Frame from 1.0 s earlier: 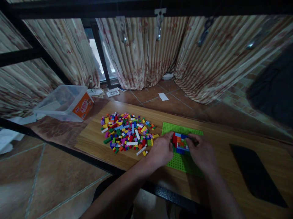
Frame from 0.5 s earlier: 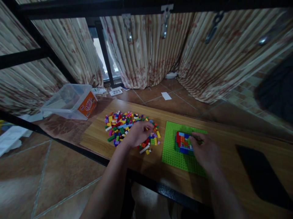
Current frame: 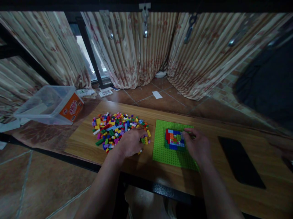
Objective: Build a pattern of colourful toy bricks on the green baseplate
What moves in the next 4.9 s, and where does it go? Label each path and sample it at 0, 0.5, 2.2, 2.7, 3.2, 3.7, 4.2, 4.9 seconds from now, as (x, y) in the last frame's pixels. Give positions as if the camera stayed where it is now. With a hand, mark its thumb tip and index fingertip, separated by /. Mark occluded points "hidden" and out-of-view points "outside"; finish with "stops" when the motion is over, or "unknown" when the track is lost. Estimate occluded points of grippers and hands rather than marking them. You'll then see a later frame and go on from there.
dark green brick: hidden hidden (99, 139) (119, 141) (175, 136) (175, 136) (175, 136) (178, 137)
left hand: (140, 143)/(147, 139) (133, 139)/(143, 134) (95, 146)/(98, 141) (123, 145)/(122, 141) (178, 138)/(176, 137) (168, 137)/(170, 135) (170, 142)/(173, 135) (171, 144)/(175, 135)
right hand: (185, 132)/(184, 131) (184, 132)/(183, 131) (182, 136)/(182, 136) (192, 133)/(188, 132) (178, 142)/(176, 133) (177, 141)/(177, 134) (179, 141)/(177, 135) (177, 140)/(175, 133)

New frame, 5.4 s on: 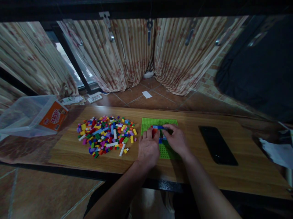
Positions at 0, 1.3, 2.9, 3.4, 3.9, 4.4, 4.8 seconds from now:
small white brick: hidden hidden hidden hidden hidden (147, 131) (155, 136)
left hand: (155, 141)/(158, 131) (154, 141)/(156, 129) (112, 126)/(121, 133) (80, 121)/(94, 133) (97, 121)/(108, 132) (147, 132)/(149, 135) (153, 136)/(155, 138)
right hand: (164, 130)/(162, 127) (168, 126)/(166, 124) unknown

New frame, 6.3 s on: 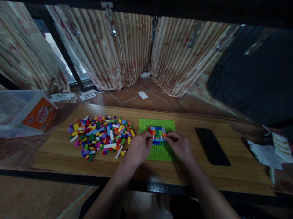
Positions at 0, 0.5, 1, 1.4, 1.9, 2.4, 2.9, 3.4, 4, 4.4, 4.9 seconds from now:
left hand: (151, 139)/(153, 139) (151, 139)/(153, 139) (151, 140)/(153, 139) (151, 141)/(153, 139) (148, 138)/(149, 135) (149, 140)/(152, 134) (121, 120)/(122, 117) (113, 120)/(112, 118) (110, 120)/(110, 118) stops
right hand: (165, 137)/(165, 137) (166, 133)/(166, 136) (164, 132)/(165, 137) (164, 132)/(165, 138) (173, 128)/(170, 133) (163, 133)/(162, 131) (134, 143)/(129, 140) (124, 145)/(118, 140) (123, 145)/(121, 139) (121, 144)/(117, 140) (121, 143)/(120, 142)

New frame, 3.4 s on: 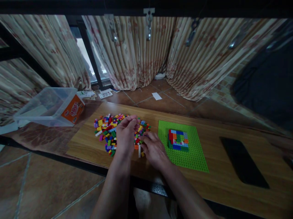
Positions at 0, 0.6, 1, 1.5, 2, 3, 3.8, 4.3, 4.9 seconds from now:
small orange brick: hidden hidden hidden hidden hidden (143, 139) (192, 142) (180, 143) (180, 143)
left hand: (138, 120)/(137, 117) (136, 119)/(134, 117) (136, 119)/(134, 117) (135, 119)/(133, 117) (119, 117)/(117, 116) (125, 119)/(124, 118) (149, 126)/(150, 125) stops
right hand: (143, 145)/(138, 138) (142, 144)/(140, 138) (140, 143)/(137, 139) (141, 142)/(139, 141) (144, 141)/(141, 139) (145, 142)/(143, 139) (193, 144)/(192, 142) (182, 145)/(180, 142) (181, 144)/(180, 143)

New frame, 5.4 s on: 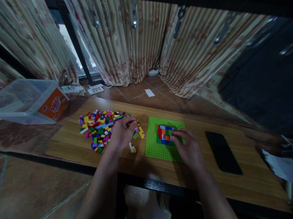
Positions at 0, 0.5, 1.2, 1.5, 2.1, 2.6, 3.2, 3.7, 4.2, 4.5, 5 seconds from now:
lime green brick: hidden hidden hidden hidden (136, 136) (136, 137) (164, 135) stops
left hand: (136, 123)/(139, 123) (136, 123)/(138, 122) (138, 124)/(141, 125) (127, 120)/(130, 120) (124, 120)/(126, 119) (124, 120)/(126, 118) (126, 120)/(129, 121) (127, 120)/(129, 122) (127, 121)/(129, 120) (127, 121)/(130, 120) (129, 122)/(132, 122)
right hand: (172, 137)/(172, 134) (168, 134)/(174, 127) (167, 133)/(173, 127) (170, 133)/(174, 127) (136, 139)/(136, 132) (136, 139)/(136, 135) (165, 138)/(165, 135) (164, 138)/(163, 134) (168, 131)/(170, 126) (164, 131)/(169, 125) (164, 131)/(172, 122)

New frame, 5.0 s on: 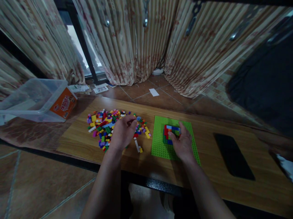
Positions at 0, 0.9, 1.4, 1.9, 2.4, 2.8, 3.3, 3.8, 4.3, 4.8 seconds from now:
light blue square brick: (139, 119) (139, 119) (139, 119) (139, 119) (142, 118) (144, 117) (161, 134) (146, 124) (151, 127) (167, 135)
left hand: (136, 121)/(138, 121) (139, 121)/(140, 121) (141, 123)/(143, 123) (128, 122)/(130, 121) (138, 120)/(142, 118) (143, 119)/(146, 116) (165, 133)/(163, 129) (148, 123)/(146, 122) (154, 128)/(152, 125) (168, 137)/(166, 132)
right hand: (170, 131)/(179, 122) (184, 128)/(186, 120) (155, 142)/(164, 127) (157, 141)/(165, 127) (164, 136)/(167, 127) (169, 133)/(168, 127) (163, 135)/(160, 135) (150, 139)/(147, 139) (156, 135)/(156, 128) (166, 137)/(163, 133)

